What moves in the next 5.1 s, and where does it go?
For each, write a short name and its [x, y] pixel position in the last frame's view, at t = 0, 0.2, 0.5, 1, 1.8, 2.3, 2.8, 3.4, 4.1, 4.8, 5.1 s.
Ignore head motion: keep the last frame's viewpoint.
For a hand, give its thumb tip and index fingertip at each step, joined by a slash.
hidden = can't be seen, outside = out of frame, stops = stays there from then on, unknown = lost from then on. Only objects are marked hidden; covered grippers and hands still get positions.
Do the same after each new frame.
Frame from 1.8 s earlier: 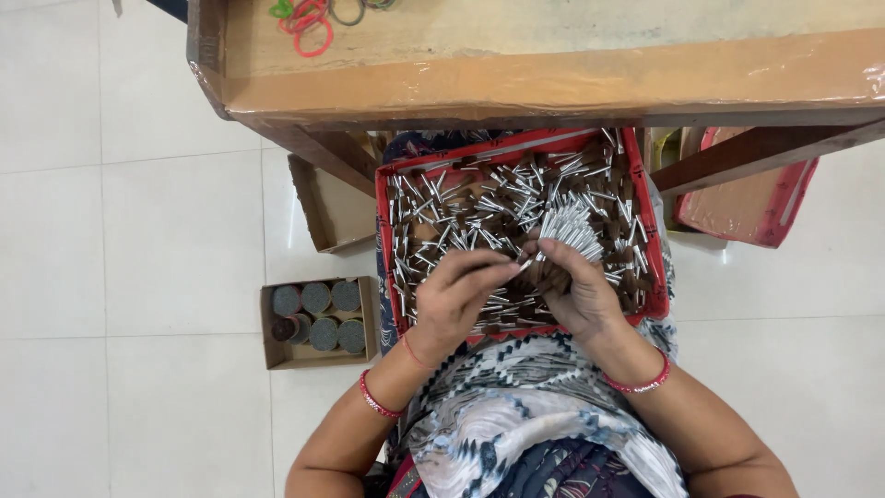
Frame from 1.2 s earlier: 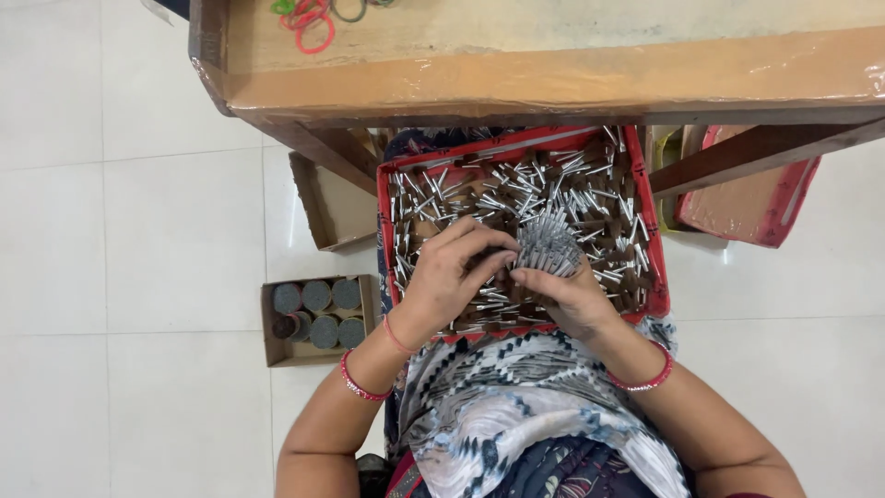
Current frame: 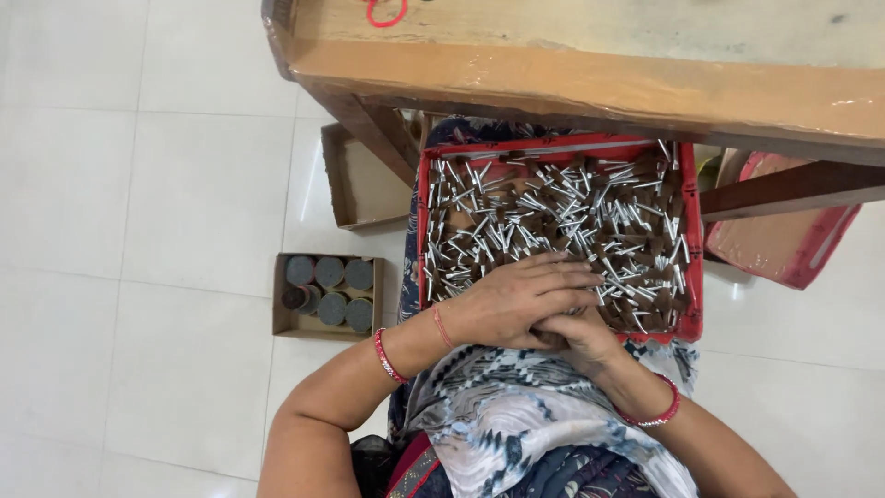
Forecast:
large bundle of brown brush heads with silver ferrules: [560, 315] [552, 290] [569, 264] [586, 254] [564, 263] [572, 259] [570, 263] [563, 253] [571, 252] [584, 243] [578, 250]
left hand: [551, 348]/[596, 299] [515, 261]/[518, 220] [467, 214]/[465, 201] [483, 264]/[504, 248] [515, 302]/[544, 285] [530, 284]/[535, 270] [538, 277]/[555, 244] [543, 287]/[559, 271] [544, 255]/[537, 242] [551, 283]/[558, 267] [549, 250]/[543, 239]
right hand: [544, 321]/[536, 285] [532, 313]/[530, 286] [544, 267]/[544, 254] [563, 260]/[563, 248] [548, 270]/[548, 258] [551, 265]/[549, 249] [531, 287]/[557, 244] [558, 262]/[555, 263] [551, 268]/[548, 247] [564, 249]/[558, 242] [559, 270]/[550, 251]

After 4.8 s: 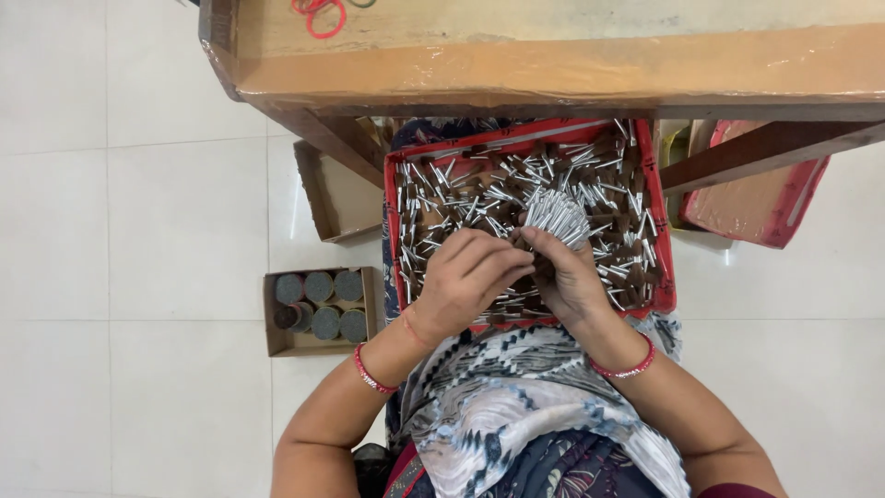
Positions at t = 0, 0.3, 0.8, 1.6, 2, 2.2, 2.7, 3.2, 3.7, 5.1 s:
large bundle of brown brush heads with silver ferrules: [555, 227] [548, 235] [578, 220] [540, 265] [532, 303] [535, 310] [591, 249] [589, 234] [574, 232] [565, 234]
left hand: [519, 272]/[523, 255] [513, 239]/[506, 229] [518, 269]/[511, 258] [541, 307]/[568, 211] [533, 329]/[563, 277] [536, 334]/[561, 288] [521, 207]/[528, 188] [508, 221]/[504, 210] [521, 235]/[516, 205] [530, 261]/[534, 234]
right hand: [535, 235]/[529, 229] [531, 257]/[521, 239] [563, 222]/[549, 209] [512, 285]/[506, 249] [511, 306]/[503, 267] [515, 313]/[505, 286] [571, 265]/[569, 246] [567, 245]/[567, 235] [553, 248]/[552, 233] [547, 248]/[546, 230]

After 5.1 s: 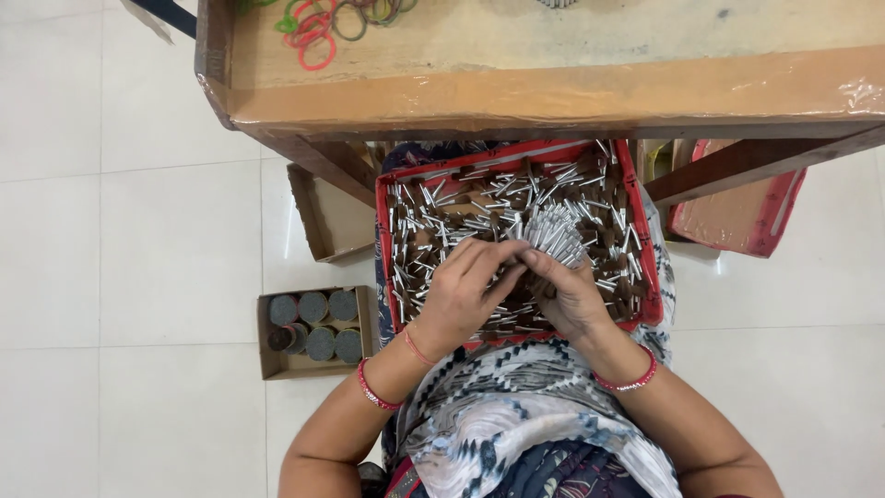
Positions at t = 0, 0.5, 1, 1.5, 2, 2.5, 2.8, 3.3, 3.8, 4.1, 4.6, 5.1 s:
large bundle of brown brush heads with silver ferrules: [552, 243] [541, 259] [531, 271] [535, 292] [549, 250] [589, 199] [596, 178] [578, 233] [559, 237] [539, 240] [558, 230] [550, 256]
dark green rubber band: hidden hidden hidden hidden hidden outside [429, 54] [504, 211] [499, 251] [535, 260] [544, 263] [551, 282]
left hand: [517, 270]/[519, 245] [528, 309]/[540, 220] [533, 314]/[555, 226] [527, 329]/[562, 264] [533, 252]/[547, 186] outside [498, 163]/[510, 138] [497, 225]/[508, 204] [492, 262]/[508, 224] [552, 308]/[525, 207] [538, 274]/[519, 204] [542, 299]/[574, 212]
right hand: [534, 258]/[533, 239] [516, 277]/[517, 241] [508, 293]/[506, 253] [509, 299]/[501, 275] [525, 278]/[524, 242] [550, 223]/[566, 176] [554, 215]/[571, 143] [545, 270]/[551, 209] [528, 271]/[534, 220] [532, 257]/[549, 208] [526, 246]/[570, 202] [522, 287]/[533, 230]

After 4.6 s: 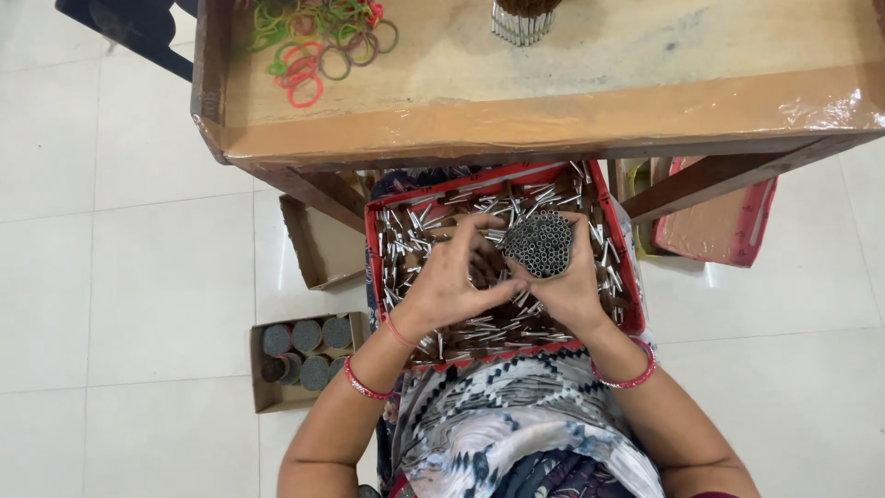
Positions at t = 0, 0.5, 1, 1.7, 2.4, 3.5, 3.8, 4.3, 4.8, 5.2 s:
large bundle of brown brush heads with silver ferrules: [538, 246] [528, 273] [522, 285] [451, 242] outside outside outside [502, 9] outside outside
dark green rubber band: [526, 278] [534, 296] hidden hidden hidden hidden hidden hidden hidden hidden
left hand: [519, 288]/[499, 223] [524, 312]/[547, 228] [527, 326]/[557, 251] [473, 230]/[472, 196] [480, 33]/outside [514, 42]/outside [484, 48]/outside outside outside [540, 18]/outside
right hand: [509, 262]/[548, 220] [506, 302]/[515, 247] [508, 304]/[508, 248] [491, 303]/[505, 249] [491, 39]/outside outside [511, 45]/outside [517, 66]/[530, 4] [561, 32]/outside [569, 27]/outside

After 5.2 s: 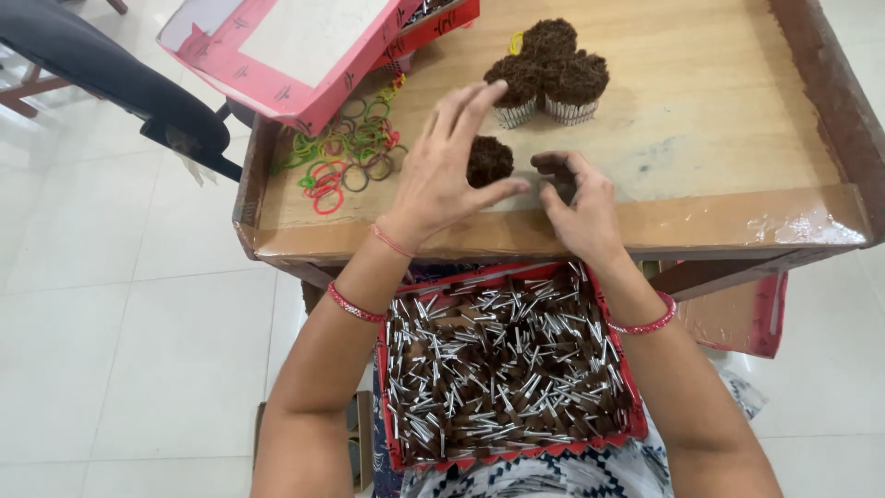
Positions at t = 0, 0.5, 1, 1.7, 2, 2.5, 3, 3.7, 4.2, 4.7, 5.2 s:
large bundle of brown brush heads with silver ferrules: [487, 163] [501, 168] [497, 169] [491, 146] [524, 158] [493, 190] hidden hidden hidden hidden hidden
small bunch of brown brush heads with silver ferrules: hidden hidden hidden hidden hidden hidden [488, 360] [477, 392] [493, 392] [478, 386] [493, 363]
left hand: [521, 185]/[509, 101] [521, 194]/[522, 121] [497, 212]/[486, 141] [503, 174]/[504, 111] [527, 185]/[522, 144] [442, 317]/[441, 303] [469, 383]/[477, 370] [449, 406]/[455, 391] [410, 388]/[425, 372] [449, 404]/[439, 392] [445, 416]/[445, 392]
right hand: [547, 186]/[540, 158] [546, 191]/[547, 151] [509, 213]/[525, 151] [549, 174]/[551, 142] [558, 179]/[563, 160] [530, 264]/[531, 260] [499, 353]/[475, 363] [487, 388]/[468, 393] [490, 393]/[486, 398] [477, 383]/[463, 379] [497, 357]/[483, 362]

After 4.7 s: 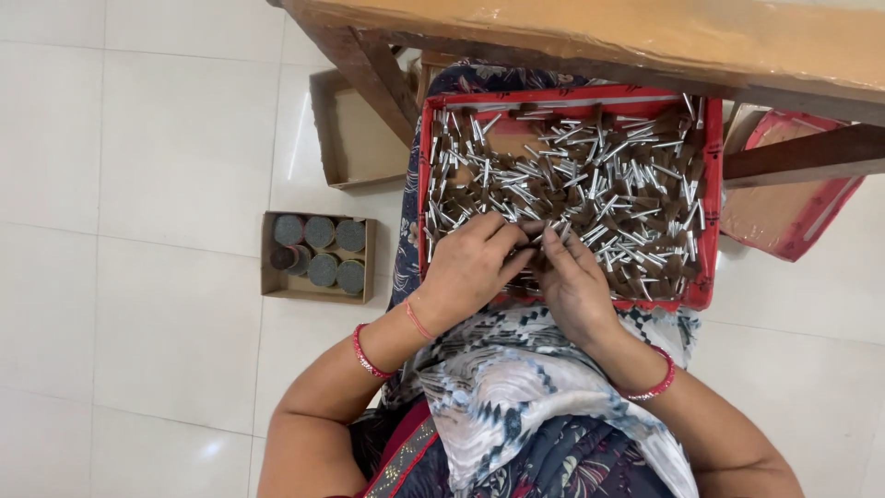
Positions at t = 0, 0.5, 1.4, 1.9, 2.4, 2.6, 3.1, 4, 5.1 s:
small bunch of brown brush heads with silver ferrules: [556, 237] [584, 213] [574, 224] [561, 242] [572, 239] [582, 239] [572, 246] [562, 228] [537, 242]
left hand: [527, 253]/[518, 237] [528, 268]/[537, 241] [548, 256]/[545, 233] [537, 240]/[553, 210] [433, 215]/[444, 187] [434, 259]/[451, 230] [469, 266]/[477, 253] [500, 215]/[510, 188] [521, 221]/[534, 200]
right hand: [558, 233]/[536, 225] [593, 207]/[570, 210] [571, 226]/[555, 223] [559, 245]/[542, 239] [562, 240]/[549, 254] [568, 237]/[553, 243] [558, 245]/[542, 255] [549, 230]/[538, 221] [529, 248]/[516, 240]

